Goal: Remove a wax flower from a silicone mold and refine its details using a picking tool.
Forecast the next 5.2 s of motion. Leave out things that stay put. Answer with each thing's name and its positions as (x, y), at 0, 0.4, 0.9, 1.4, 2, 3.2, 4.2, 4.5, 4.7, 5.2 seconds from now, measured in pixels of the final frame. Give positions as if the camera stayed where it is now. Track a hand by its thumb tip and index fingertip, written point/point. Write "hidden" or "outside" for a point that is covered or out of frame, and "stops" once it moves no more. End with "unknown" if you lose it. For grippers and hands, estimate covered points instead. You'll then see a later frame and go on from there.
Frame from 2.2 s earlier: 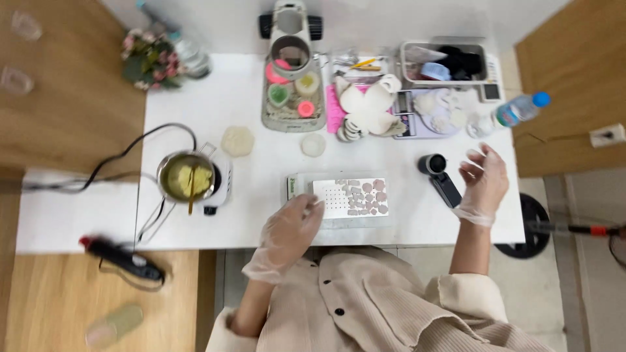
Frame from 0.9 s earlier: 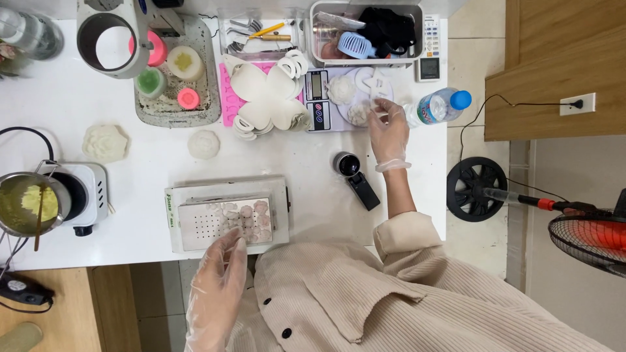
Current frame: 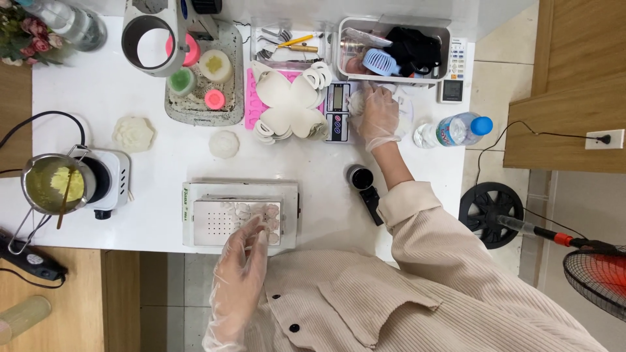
white wax flower: (358, 101) (355, 107) (295, 176) (280, 111) (281, 114) (288, 112) (254, 167) (238, 190) (221, 212) (180, 248)
wooden-handled picking tool: (299, 48) (299, 48) (299, 48) (299, 48) (299, 48) (299, 48) (299, 48) (297, 44) (296, 42) (293, 35)
left hand: (263, 236)/(256, 220) (268, 233)/(264, 212) (260, 170)/(287, 156) (203, 230)/(227, 207) (198, 248)/(224, 225) (204, 233)/(230, 213) (215, 172)/(249, 156) (204, 191)/(232, 166) (185, 216)/(214, 189) (148, 260)/(176, 228)
right hand: (355, 119)/(368, 84) (350, 123)/(362, 82) (292, 201)/(283, 143) (282, 132)/(272, 80) (289, 130)/(275, 87) (301, 115)/(287, 91) (253, 192)/(225, 153) (253, 78)/(242, 64) (282, 51)/(285, 38) (297, 37)/(306, 32)

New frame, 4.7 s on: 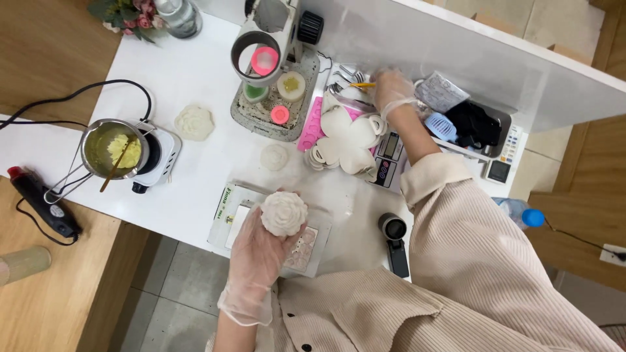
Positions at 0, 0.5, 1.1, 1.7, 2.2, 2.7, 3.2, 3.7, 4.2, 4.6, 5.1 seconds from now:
white wax flower: (284, 213) (234, 233) (155, 210) (93, 130) (83, 119) (75, 116) (96, 129) (99, 131) (131, 136) stops
wooden-handled picking tool: (375, 82) (379, 76) (375, 143) (90, 162) (62, 152) (52, 150) (69, 152) (51, 148) (106, 151) (114, 154) (108, 153)
left hand: (253, 205)/(282, 189) (203, 235)/(234, 213) (114, 205)/(155, 187) (48, 117)/(106, 114) (45, 97)/(103, 102) (35, 95)/(96, 101) (57, 113)/(111, 114) (66, 117)/(112, 115) (97, 123)/(140, 125) (96, 123)/(142, 128) (99, 124)/(144, 130)
right hand: (365, 87)/(371, 77) (381, 80)/(390, 78) (365, 150)/(370, 146) (63, 165)/(79, 157) (34, 153)/(34, 143) (21, 153)/(21, 142) (42, 154)/(38, 142) (25, 155)/(13, 139) (85, 158)/(89, 140) (91, 156)/(103, 150) (82, 152)/(96, 150)

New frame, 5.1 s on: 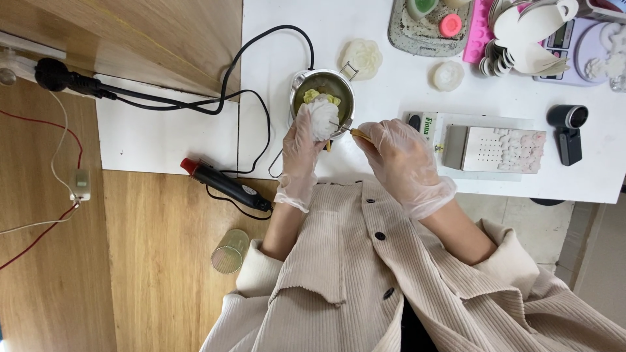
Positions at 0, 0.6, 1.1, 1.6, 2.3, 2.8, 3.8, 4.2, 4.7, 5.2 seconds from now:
right hand: (356, 140)/(367, 134) (354, 136)/(371, 140) (353, 134)/(371, 141) (353, 136)/(369, 141) (351, 140)/(366, 129) (361, 140)/(377, 145) (356, 136)/(369, 140) stops

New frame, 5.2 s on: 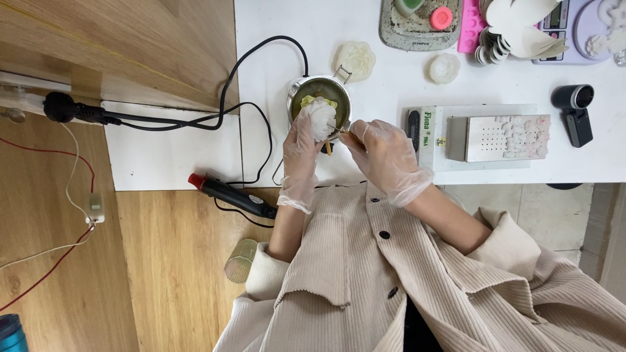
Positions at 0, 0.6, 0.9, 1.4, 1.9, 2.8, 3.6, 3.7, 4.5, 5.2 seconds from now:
wooden-handled picking tool: (348, 134) (351, 133) (361, 129) (355, 125) (344, 124) (338, 124) (346, 124) (347, 123) (342, 122) (341, 124)
left hand: (302, 116)/(313, 110) (305, 115)/(317, 107) (310, 108)/(323, 100) (309, 108)/(321, 96) (301, 107)/(310, 97) (301, 106)/(311, 96) stops
right hand: (342, 136)/(361, 142) (344, 136)/(359, 137) (363, 135)/(369, 120) (353, 129)/(364, 130) (338, 127)/(350, 129) (334, 125)/(348, 129) (348, 134)/(358, 123) (350, 133)/(358, 126) (343, 128)/(353, 128) (341, 127)/(358, 134)

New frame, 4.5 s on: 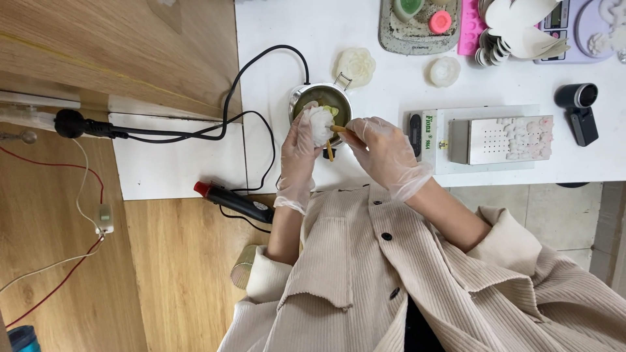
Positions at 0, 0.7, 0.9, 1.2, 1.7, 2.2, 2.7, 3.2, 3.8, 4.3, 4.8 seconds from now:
wooden-handled picking tool: (341, 130) (340, 131) (340, 130) (340, 129) (345, 129) (348, 136) (346, 139) (349, 140) (351, 141) (354, 141) (365, 144)
left hand: (303, 119)/(312, 107) (307, 117)/(315, 104) (310, 117)/(318, 104) (310, 118)/(318, 104) (318, 112)/(319, 95) (321, 110)/(331, 102) (322, 110)/(328, 111) (321, 111)/(326, 109) (318, 109)/(324, 108) (317, 108)/(322, 107) (315, 105)/(325, 104)
right hand: (342, 136)/(352, 135) (340, 134)/(357, 141) (340, 133)/(358, 142) (341, 135)/(353, 136) (343, 132)/(353, 135) (345, 141)/(354, 133) (343, 144)/(357, 142) (346, 146)/(363, 147) (351, 147)/(366, 147) (353, 148)/(369, 150) (363, 150)/(377, 149)

